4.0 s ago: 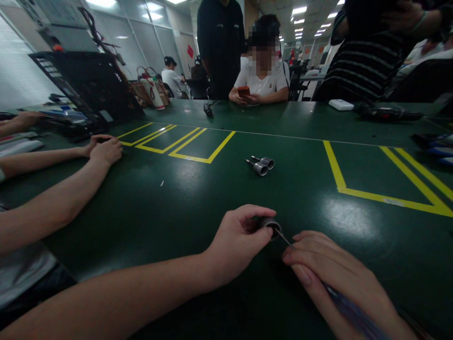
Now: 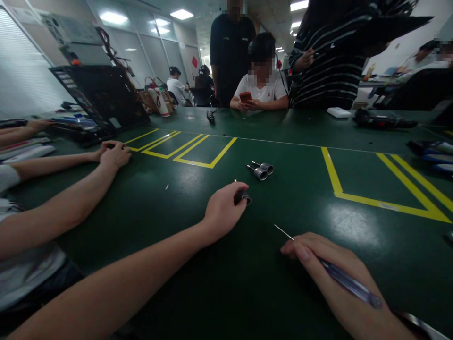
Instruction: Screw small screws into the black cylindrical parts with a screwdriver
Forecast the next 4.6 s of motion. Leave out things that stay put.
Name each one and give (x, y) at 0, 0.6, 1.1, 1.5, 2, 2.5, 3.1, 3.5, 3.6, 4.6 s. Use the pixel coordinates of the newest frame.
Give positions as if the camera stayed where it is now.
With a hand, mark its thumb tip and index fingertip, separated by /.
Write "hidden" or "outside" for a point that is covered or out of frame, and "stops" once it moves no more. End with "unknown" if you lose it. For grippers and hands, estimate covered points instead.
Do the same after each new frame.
small screwdriver with purple handle: (329, 268) (325, 252) (278, 176) (256, 166) (277, 177) (356, 242) (347, 261) (356, 266) (359, 256) (348, 242)
dark metal cylindrical socket: (243, 196) (244, 171) (244, 171) (242, 171) (241, 172) (273, 207) (292, 220) (292, 228) (292, 228) (288, 217)
metal cylindrical socket with shank: (258, 173) (258, 173) (260, 173) (247, 165) stops
metal cylindrical socket with shank: (266, 168) (266, 168) (265, 167) (251, 161) stops
left hand: (245, 200)/(249, 189) (247, 172)/(247, 167) (247, 174)/(247, 166) (244, 175)/(246, 168) (242, 177)/(243, 169) (283, 227)/(273, 208) (299, 224)/(298, 222) (294, 227)/(296, 231) (295, 228)/(297, 231) (294, 220)/(295, 221)
right hand: (295, 250)/(284, 258) (294, 235)/(286, 252) (262, 183)/(268, 166) (244, 167)/(245, 160) (264, 179)/(265, 168) (351, 229)/(321, 237) (326, 253)/(320, 250) (331, 255)/(320, 250) (336, 244)/(321, 249) (340, 230)/(323, 235)

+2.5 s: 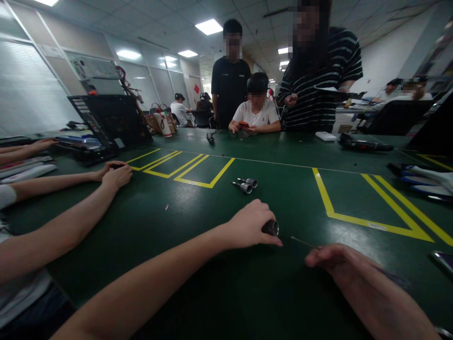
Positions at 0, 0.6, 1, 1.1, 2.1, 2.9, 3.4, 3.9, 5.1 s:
small screwdriver with purple handle: (347, 262) (341, 281) (350, 287) (351, 277) (340, 262) (335, 255) (327, 244) (324, 240) (318, 245)
dark metal cylindrical socket: (271, 228) (290, 240) (290, 250) (290, 249) (285, 238) (281, 229) (265, 213) (271, 222) (273, 226)
left hand: (281, 248)/(271, 228) (296, 245)/(295, 243) (292, 248)/(294, 252) (293, 249)/(295, 252) (291, 241)/(292, 242) (288, 233)/(286, 232) (271, 218)/(269, 216) (280, 230)/(281, 227) (275, 227)/(278, 228)
right hand: (341, 249)/(316, 257) (321, 274)/(316, 271) (327, 276)/(316, 272) (330, 265)/(318, 271) (331, 250)/(318, 255) (337, 246)/(321, 247) (312, 232)/(306, 240) (307, 230)/(302, 238) (300, 239)/(294, 243)

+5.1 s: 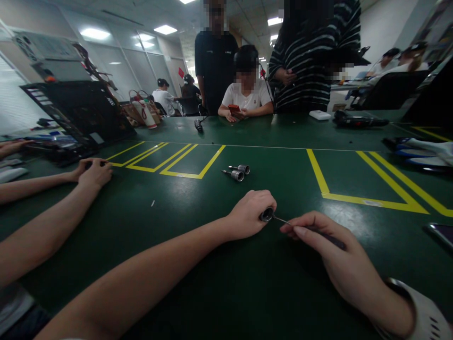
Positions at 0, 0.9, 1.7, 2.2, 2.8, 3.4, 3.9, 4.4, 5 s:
small screwdriver with purple handle: (313, 232) (305, 219) (305, 222) (306, 221) (310, 225) (313, 224) (318, 227) (321, 227) (312, 231)
dark metal cylindrical socket: (266, 214) (264, 208) (263, 208) (266, 213) (267, 216) (268, 218) (269, 214) (263, 204) (266, 207)
left hand: (268, 215)/(271, 215) (265, 210)/(268, 211) (265, 210)/(268, 211) (265, 212)/(269, 214) (266, 212)/(271, 216) (266, 212)/(271, 216) (265, 212)/(270, 215) (263, 208)/(267, 201) (268, 212)/(271, 209)
right hand: (294, 227)/(288, 232) (300, 212)/(295, 217) (300, 216)/(296, 219) (300, 216)/(295, 219) (295, 218)/(290, 221) (299, 218)/(294, 222) (301, 220)/(298, 225) (307, 216)/(306, 223) (293, 227)/(286, 228)

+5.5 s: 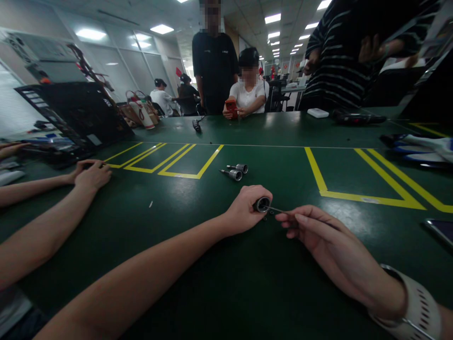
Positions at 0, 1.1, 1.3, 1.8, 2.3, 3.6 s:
small screwdriver with purple handle: (304, 217) (312, 221) (314, 222) (312, 223) (321, 221) (319, 210)
dark metal cylindrical socket: (262, 204) (262, 203) (261, 202) (265, 208) (265, 207) (274, 213)
left hand: (266, 208)/(268, 207) (260, 205)/(266, 205) (259, 204)/(267, 204) (268, 213)/(273, 210) (269, 214)/(273, 210) (286, 223)/(281, 209)
right hand: (297, 214)/(291, 215) (302, 213)/(300, 217) (300, 214)/(298, 219) (297, 216)/(293, 222) (308, 213)/(307, 218) (305, 202)/(303, 200)

